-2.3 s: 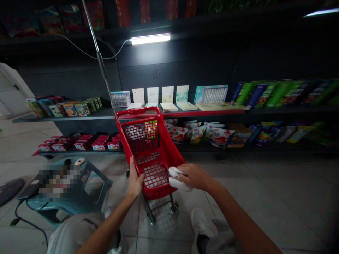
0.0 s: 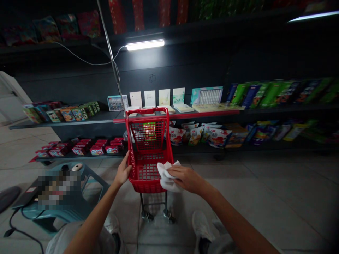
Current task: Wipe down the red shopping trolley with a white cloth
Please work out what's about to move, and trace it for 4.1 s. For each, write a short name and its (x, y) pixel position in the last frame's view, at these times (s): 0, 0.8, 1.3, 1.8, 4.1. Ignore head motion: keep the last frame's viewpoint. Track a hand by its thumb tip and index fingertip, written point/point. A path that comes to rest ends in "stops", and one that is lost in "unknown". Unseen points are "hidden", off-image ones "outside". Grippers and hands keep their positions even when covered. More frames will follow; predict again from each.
red shopping trolley: (150, 154) (149, 151) (151, 150) (149, 150) (154, 146)
white cloth: (168, 176) (167, 143) (164, 125) (158, 121) hidden
left hand: (131, 167)/(129, 151) (129, 161)/(129, 146) (132, 159)/(131, 145) (133, 159)/(132, 145) (136, 159)/(135, 146)
right hand: (174, 178)/(168, 178) (174, 145)/(165, 140) (167, 125)/(166, 121) (156, 122)/(160, 118) unknown

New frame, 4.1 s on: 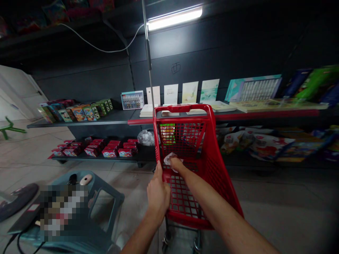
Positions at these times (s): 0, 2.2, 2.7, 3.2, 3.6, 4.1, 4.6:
red shopping trolley: (191, 166) (187, 161) (186, 165) (190, 172) (184, 166) (184, 173) (193, 186)
white cloth: hidden hidden (196, 209) (209, 164) (203, 178) (190, 190) (229, 172)
left hand: (163, 184)/(158, 161) (159, 182)/(155, 160) (156, 182)/(154, 161) (153, 183)/(155, 161) (200, 224)/(198, 205) (195, 241)/(192, 235) (179, 232)/(177, 222)

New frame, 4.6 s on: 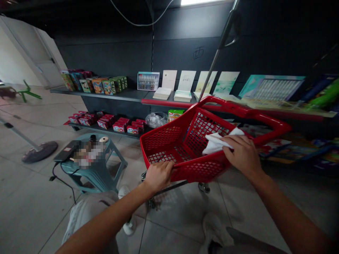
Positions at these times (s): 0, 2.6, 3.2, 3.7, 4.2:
red shopping trolley: (191, 147) (205, 143) (202, 144) (203, 143) (205, 143)
white cloth: (220, 142) (161, 157) (239, 161) (200, 161) (169, 161)
left hand: (174, 171)/(173, 168) (151, 157)/(157, 142) (155, 153)/(158, 137) (158, 157)/(165, 141) (159, 157)/(164, 144)
right hand: (225, 143)/(219, 138) (155, 160)/(159, 156) (247, 160)/(255, 160) unknown

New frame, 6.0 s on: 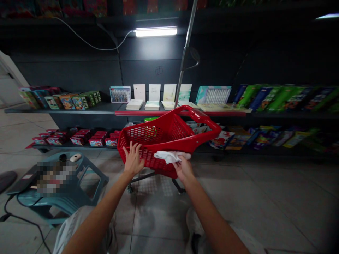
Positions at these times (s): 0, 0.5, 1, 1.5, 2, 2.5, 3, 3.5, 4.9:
red shopping trolley: (163, 145) (160, 145) (158, 146) (159, 145) (157, 145) (161, 143) (157, 137) (155, 137) (150, 149)
white cloth: (172, 157) (224, 141) (205, 134) (205, 132) (199, 136) (187, 143) (170, 148) (168, 149) (201, 137)
left hand: (141, 159)/(141, 146) (139, 154)/(138, 145) (131, 149)/(132, 145) (133, 151)/(133, 144) (134, 150)/(130, 140) (156, 157)/(157, 140) (166, 157)/(168, 144) unknown
right hand: (177, 155)/(180, 154) (209, 148)/(223, 138) (198, 147)/(194, 136) (200, 138)/(197, 132) (200, 137)/(196, 134) (186, 147)/(183, 145) (170, 159)/(166, 153) (172, 160)/(165, 152) (202, 144)/(202, 135)

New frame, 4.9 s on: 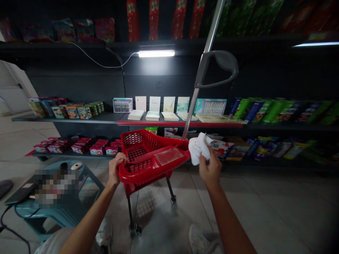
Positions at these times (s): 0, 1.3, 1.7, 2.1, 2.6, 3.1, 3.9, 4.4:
red shopping trolley: (151, 159) (152, 159) (154, 160) (150, 160) (140, 159) (134, 156) (147, 158) (152, 157)
white cloth: (199, 148) (197, 140) (192, 142) (186, 144) (168, 149) (149, 152) (160, 154) (180, 152)
left hand: (122, 160)/(124, 166) (124, 159)/(132, 158) (152, 175)/(158, 162) (141, 168)/(147, 161) (118, 162)/(126, 156) (102, 156)/(107, 150) (125, 153)/(123, 158) (125, 153)/(119, 148)
right hand: (200, 155)/(200, 147) (202, 140)/(196, 138) (193, 142)/(188, 139) (186, 145)/(182, 144) (167, 152)/(164, 153) (149, 155)/(147, 152) (160, 157)/(159, 151) (182, 156)/(179, 150)

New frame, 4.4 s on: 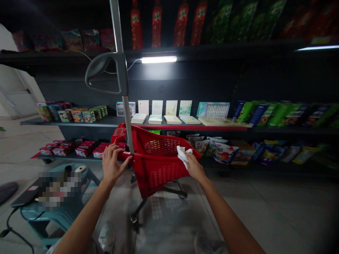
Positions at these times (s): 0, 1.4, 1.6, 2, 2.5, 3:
white cloth: (184, 156) (145, 152) (145, 151) (160, 155) (196, 155) (173, 166)
left hand: (129, 156)/(123, 151) (131, 158)/(125, 147) (132, 158)/(126, 147) (133, 157)/(126, 148) (134, 157)/(128, 148) (133, 158)/(132, 149)
right hand: (186, 160)/(182, 154) (147, 158)/(143, 152) (146, 158)/(143, 150) (161, 160)/(157, 153) (196, 163)/(199, 154) (166, 166)/(164, 165)

